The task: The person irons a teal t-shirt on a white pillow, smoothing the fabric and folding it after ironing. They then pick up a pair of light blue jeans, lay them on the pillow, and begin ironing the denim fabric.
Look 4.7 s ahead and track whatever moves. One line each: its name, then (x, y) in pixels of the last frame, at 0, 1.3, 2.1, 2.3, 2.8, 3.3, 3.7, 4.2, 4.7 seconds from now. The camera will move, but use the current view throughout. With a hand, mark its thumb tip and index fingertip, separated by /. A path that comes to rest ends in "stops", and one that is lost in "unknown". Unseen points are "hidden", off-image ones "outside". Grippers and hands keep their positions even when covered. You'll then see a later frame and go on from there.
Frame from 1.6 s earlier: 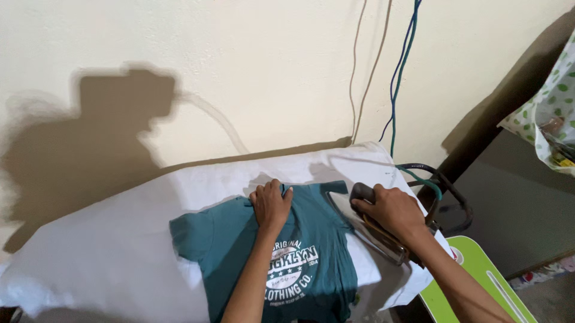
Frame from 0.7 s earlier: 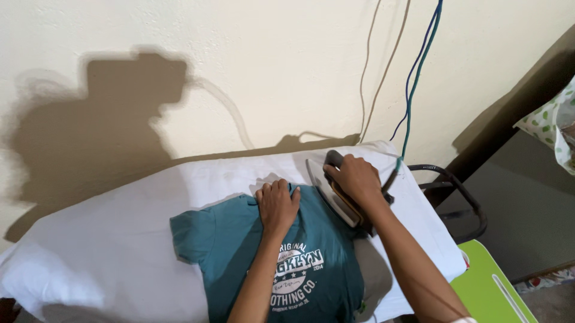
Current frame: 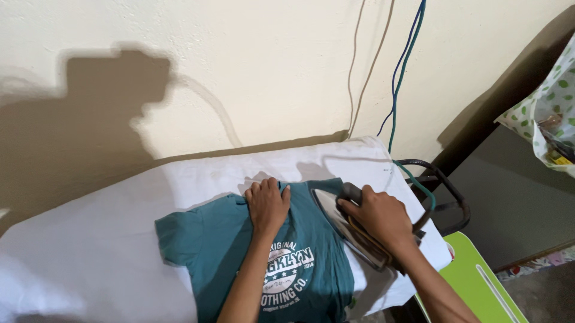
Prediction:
gray electric iron: (362, 228) (375, 204) (351, 209) (350, 211) (340, 202) (331, 218) (289, 198) (300, 189) (295, 225)
left hand: (288, 187)/(276, 189) (303, 188)/(290, 186) (306, 239)/(303, 219) (284, 234)/(282, 212) (203, 203)/(179, 189) (179, 210)/(170, 215) stops
right hand: (340, 203)/(367, 206) (355, 180)/(379, 185) (330, 198)/(358, 197) (331, 204)/(359, 201) (312, 185)/(342, 185) (317, 217)/(336, 200) (264, 194)/(290, 185) (277, 184)/(303, 172) (285, 226)/(300, 204)

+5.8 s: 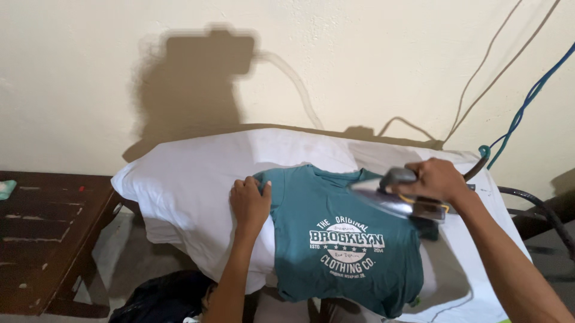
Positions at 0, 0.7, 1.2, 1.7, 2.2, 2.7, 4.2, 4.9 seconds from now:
gray electric iron: (403, 196) (338, 190) (348, 184) (347, 201) (317, 185) (308, 188) (319, 205) (343, 203)
left hand: (269, 183)/(255, 185) (266, 192)/(253, 166) (277, 210)/(269, 176) (268, 198)/(264, 172) (272, 230)/(265, 209) (256, 231)/(256, 223) (247, 223)/(242, 218) (302, 198)/(282, 176)
right hand: (392, 190)/(404, 182) (315, 184)/(345, 177) (326, 179)/(353, 171) (332, 203)/(359, 191) (293, 176)/(323, 172) (285, 182)/(314, 173) (305, 213)/(325, 186) (328, 204)/(353, 186)

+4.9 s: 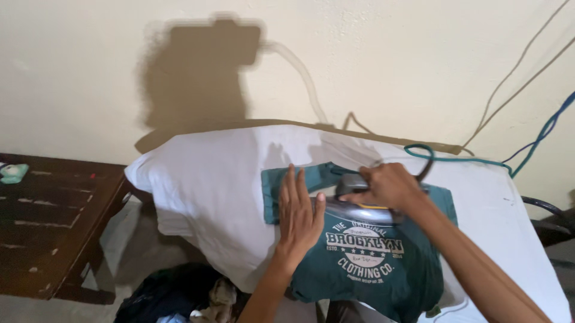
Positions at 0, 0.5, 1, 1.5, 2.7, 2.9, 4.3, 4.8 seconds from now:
gray electric iron: (361, 202) (375, 180) (396, 190) (388, 188) (406, 210) (351, 204) (484, 216) (514, 223)
left hand: (320, 195)/(300, 172) (329, 203)/(305, 178) (330, 201)/(307, 172) (333, 197)/(314, 167) (287, 175)/(281, 158) (260, 160)/(260, 146) (332, 180)/(319, 157) (364, 178)/(353, 156)
right hand: (346, 203)/(372, 185) (353, 175)/(384, 167) (374, 186)/(407, 178) (363, 183)/(395, 178) (392, 212)/(421, 201) (329, 206)/(363, 195) (447, 193)/(484, 205) (474, 197)/(511, 209)

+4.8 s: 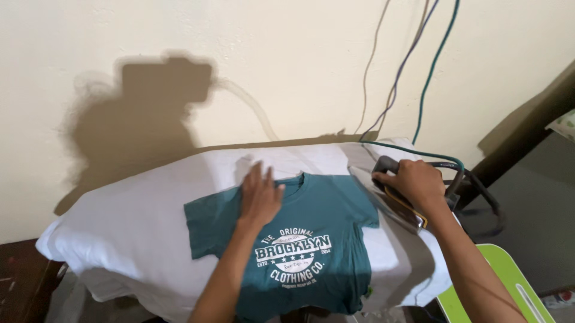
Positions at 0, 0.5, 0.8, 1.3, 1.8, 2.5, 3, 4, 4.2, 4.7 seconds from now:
teal printed t-shirt: (293, 243) (289, 244) (292, 230) (274, 228) (247, 78) (279, 188) (264, 170) (285, 227) (287, 229) (294, 227)
left hand: (282, 186)/(268, 167) (349, 186)/(343, 180) (325, 159)/(315, 155) (148, 122)/(153, 113) (139, 43)/(146, 45) (152, 86)/(166, 95) (168, 216)/(179, 202) (223, 170)/(213, 176) (225, 171)/(216, 178) (232, 157)/(222, 156)
right hand: (373, 179)/(406, 180) (361, 231)/(382, 213) (342, 250)/(336, 242) (373, 181)/(370, 175) (397, 93)/(398, 82) (388, 79)/(385, 82) (384, 167)/(379, 169) (314, 157)/(314, 153) (323, 155)/(323, 155) (327, 149)/(333, 156)

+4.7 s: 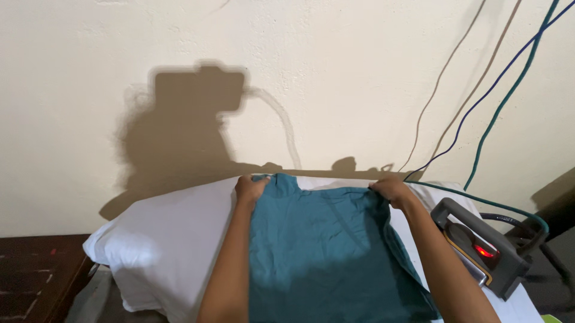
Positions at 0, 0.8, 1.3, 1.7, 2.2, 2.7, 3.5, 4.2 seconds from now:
gray electric iron: (471, 248) (471, 248) (471, 248) (444, 232) (391, 229) (273, 210) (263, 215) (319, 218)
teal printed t-shirt: (327, 258) (318, 250) stops
left hand: (270, 178)/(260, 175) (253, 173)/(243, 173) (250, 182)/(240, 183) (305, 211)/(302, 196) (269, 234)/(248, 212) (250, 242)/(228, 223) (249, 238)/(224, 222) (283, 200)/(267, 183)
right hand: (367, 181)/(372, 189) (372, 167)/(379, 169) (334, 203)/(340, 188) (407, 202)/(433, 190) (363, 204)/(387, 206) (246, 197)/(271, 187) (240, 198)/(262, 194) (290, 195)/(312, 193)

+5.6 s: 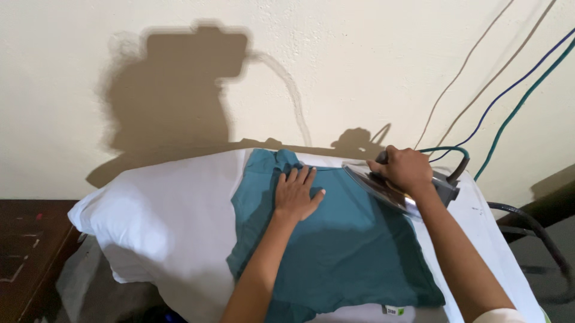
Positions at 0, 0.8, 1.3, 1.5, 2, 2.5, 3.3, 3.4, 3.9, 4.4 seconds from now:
gray electric iron: (401, 187) (332, 184) (366, 180) (347, 191) (308, 175) (293, 177) (283, 183) (275, 178) (343, 188) (360, 192)
left hand: (322, 192)/(312, 169) (255, 160)/(242, 164) (251, 158)/(246, 154) (251, 158)/(242, 156) (243, 194)/(231, 202) (240, 195)/(233, 201) (236, 196)/(231, 200) (237, 196)/(231, 198) (239, 193)/(231, 197) (237, 202)/(227, 207)
right hand: (367, 164)/(390, 161) (301, 175)/(323, 168) (339, 177)/(356, 171) (316, 186)/(338, 179) (272, 154)/(292, 151) (256, 154)/(277, 152) (249, 168)/(267, 166) (238, 158)/(261, 154) (307, 175)/(330, 172) (325, 185)/(343, 177)

